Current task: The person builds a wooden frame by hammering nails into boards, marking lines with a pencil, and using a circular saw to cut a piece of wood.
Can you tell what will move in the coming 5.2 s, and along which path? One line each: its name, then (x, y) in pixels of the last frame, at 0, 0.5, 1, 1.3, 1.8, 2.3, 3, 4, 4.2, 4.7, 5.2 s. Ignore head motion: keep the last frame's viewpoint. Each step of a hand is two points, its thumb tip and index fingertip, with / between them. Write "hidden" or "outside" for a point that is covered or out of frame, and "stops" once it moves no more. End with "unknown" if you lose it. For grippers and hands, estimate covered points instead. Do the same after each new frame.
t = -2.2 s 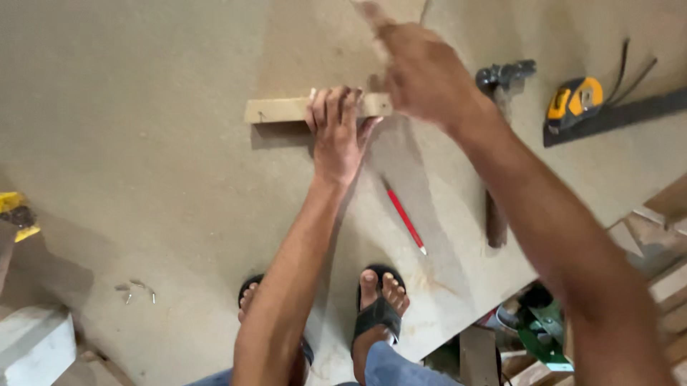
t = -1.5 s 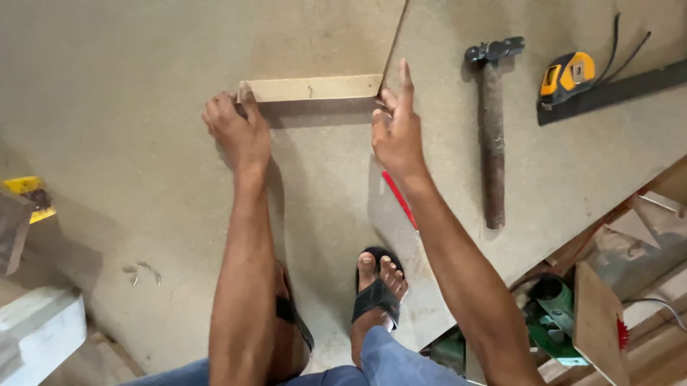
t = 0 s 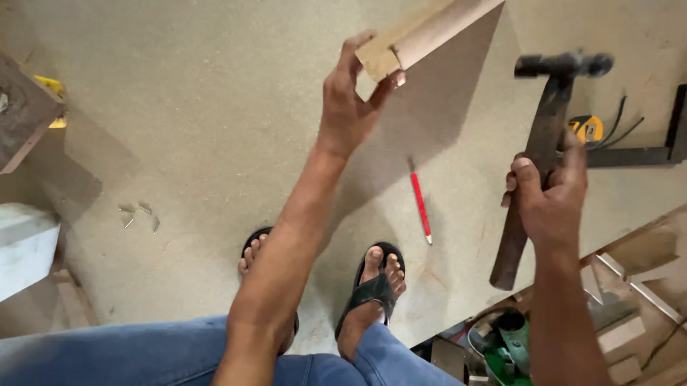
ball-peen hammer: (543, 145) (470, 109) (432, 105) (514, 115) (522, 122) (495, 170) (503, 161) (496, 167) (542, 149) (446, 82) (428, 67)
wooden board with nailed strip: (429, 34) (412, 33) (442, 20) (400, 60) (427, 37) (375, 68) (387, 70) (417, 54) (413, 60) (446, 18) (448, 9)
left hand: (400, 72)/(378, 31) (403, 76)/(385, 42) (403, 80)/(388, 42) (401, 80)/(387, 49) (404, 71)/(393, 37) (323, 81)/(314, 78) (315, 77)/(308, 75) (388, 91)/(372, 62) (395, 89)/(378, 64) (387, 70)/(369, 40) (394, 66)/(374, 38)
right hand: (522, 163)/(549, 129) (487, 167)/(500, 102) (461, 172)/(462, 104) (485, 164)/(516, 88) (500, 174)/(559, 110) (484, 171)/(504, 152) (392, 157)/(437, 116) (484, 171)/(487, 166) (514, 171)/(533, 158) (492, 157)/(491, 70) (478, 145)/(452, 60)

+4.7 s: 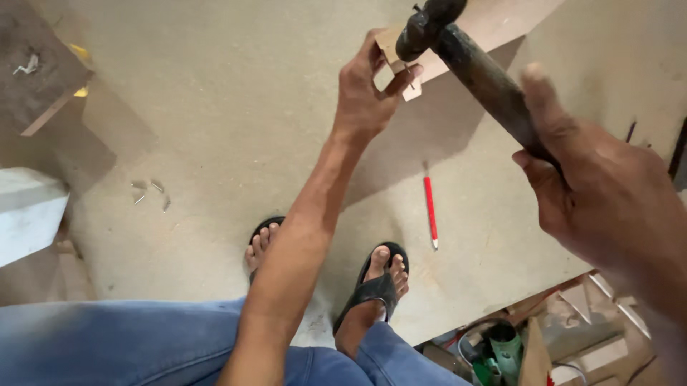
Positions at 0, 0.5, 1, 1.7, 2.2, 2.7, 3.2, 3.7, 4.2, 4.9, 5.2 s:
ball-peen hammer: (488, 86) (471, 70) (555, 59) (517, 181) (522, 167) (522, 167) (522, 167) (524, 157) (521, 175) (462, 125) (457, 128)
wooden board with nailed strip: (483, 27) (485, 18) (447, 32) (406, 63) (435, 65) (442, 65) (436, 67) (442, 59) stops
left hand: (418, 71)/(406, 40) (425, 68)/(410, 38) (416, 72)/(402, 44) (361, 74)/(342, 62) (326, 73)/(315, 83) (326, 84)/(325, 83) (339, 90)/(336, 75) (408, 113)/(402, 69) (404, 107)/(398, 68) stops
right hand: (520, 163)/(536, 78) (508, 151)/(497, 65) (520, 149)/(541, 56) (506, 186)/(547, 158) (469, 146)/(508, 125) (436, 142)/(481, 119) (445, 139)/(479, 118) (508, 168)/(539, 154) (498, 190)/(504, 182) (462, 162)/(474, 143) (451, 169)/(463, 161)

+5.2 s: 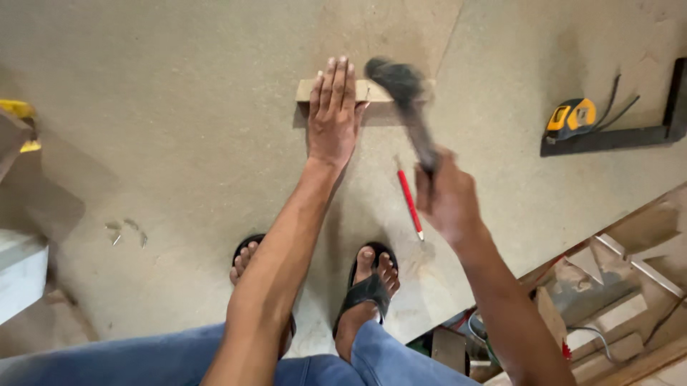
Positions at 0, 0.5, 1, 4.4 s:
ball-peen hammer: (414, 123) (404, 125) (401, 117) (475, 161)
wooden board with nailed strip: (370, 48) (370, 48) (370, 48) (380, 86)
left hand: (368, 103)/(350, 67) (367, 103)/(350, 66) (359, 108)/(338, 67) (318, 94)/(313, 64)
right hand: (418, 166)/(429, 156) (416, 165)/(423, 155) (412, 163)/(422, 151) (466, 190)/(474, 186)

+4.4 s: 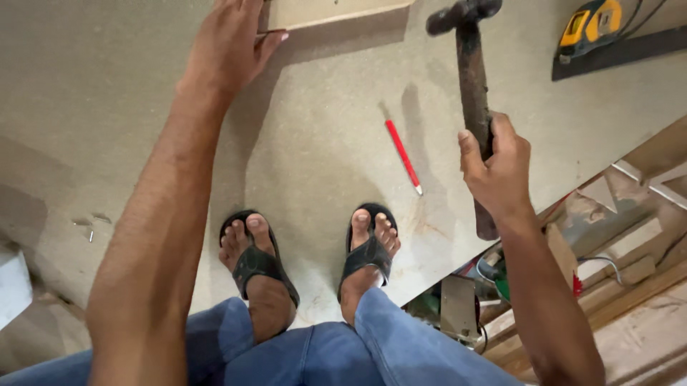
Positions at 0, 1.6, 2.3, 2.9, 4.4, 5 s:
ball-peen hammer: (473, 96) (438, 80) (369, 76) (487, 96) (358, 56) (398, 49)
wooden board with nailed strip: (333, 9) outside stops
right hand: (464, 134)/(474, 127) (427, 120)/(438, 113) (384, 138)/(397, 121) (415, 153)/(426, 139) (366, 116)/(383, 100) (401, 108)/(415, 96)

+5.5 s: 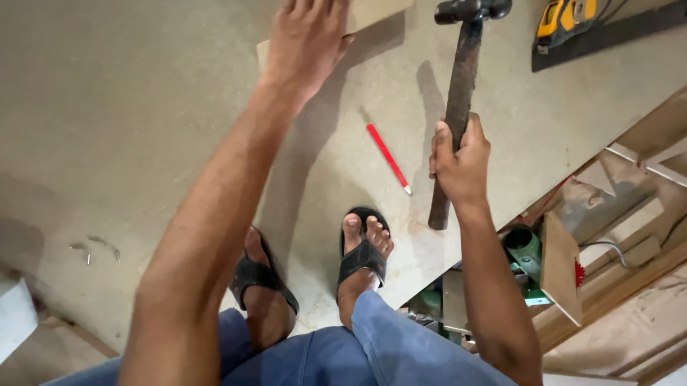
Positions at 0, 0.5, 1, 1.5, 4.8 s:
ball-peen hammer: (459, 96) (472, 91) (481, 74) (462, 99) (295, 189)
wooden board with nailed strip: (349, 13) (349, 13) (324, 31) (326, 40) outside
right hand: (439, 124)/(444, 126) (439, 129)/(450, 129) (472, 108)/(488, 95) (456, 106)/(469, 88) outside

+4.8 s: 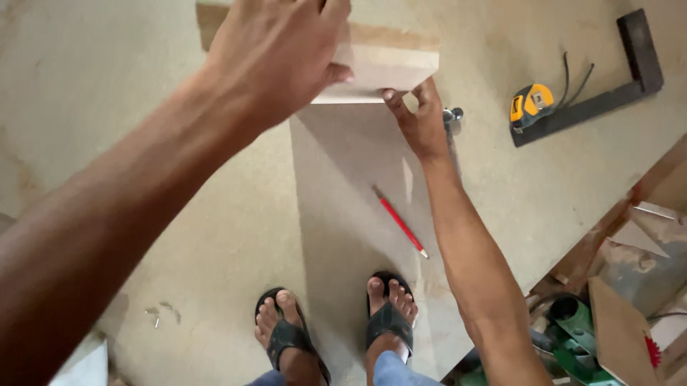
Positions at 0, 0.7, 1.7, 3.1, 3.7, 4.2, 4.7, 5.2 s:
wooden board with nailed strip: (360, 64) (281, 123) (258, 145) (275, 153) (262, 151) (261, 145) (261, 135) (266, 112)
left hand: (346, 74)/(328, 6) (208, 164)/(177, 135) (224, 168)/(191, 145) (226, 176)/(218, 175) (217, 173)/(207, 165) (241, 163)/(192, 134) (242, 141)/(204, 122) (220, 110)/(194, 102)
right hand: (383, 91)/(397, 69) (337, 102)/(351, 51) (285, 150)/(299, 98) (297, 165)/(307, 118) (287, 161)/(301, 114) (287, 152)/(296, 106) (276, 139)/(290, 86) (428, 156)/(472, 131)

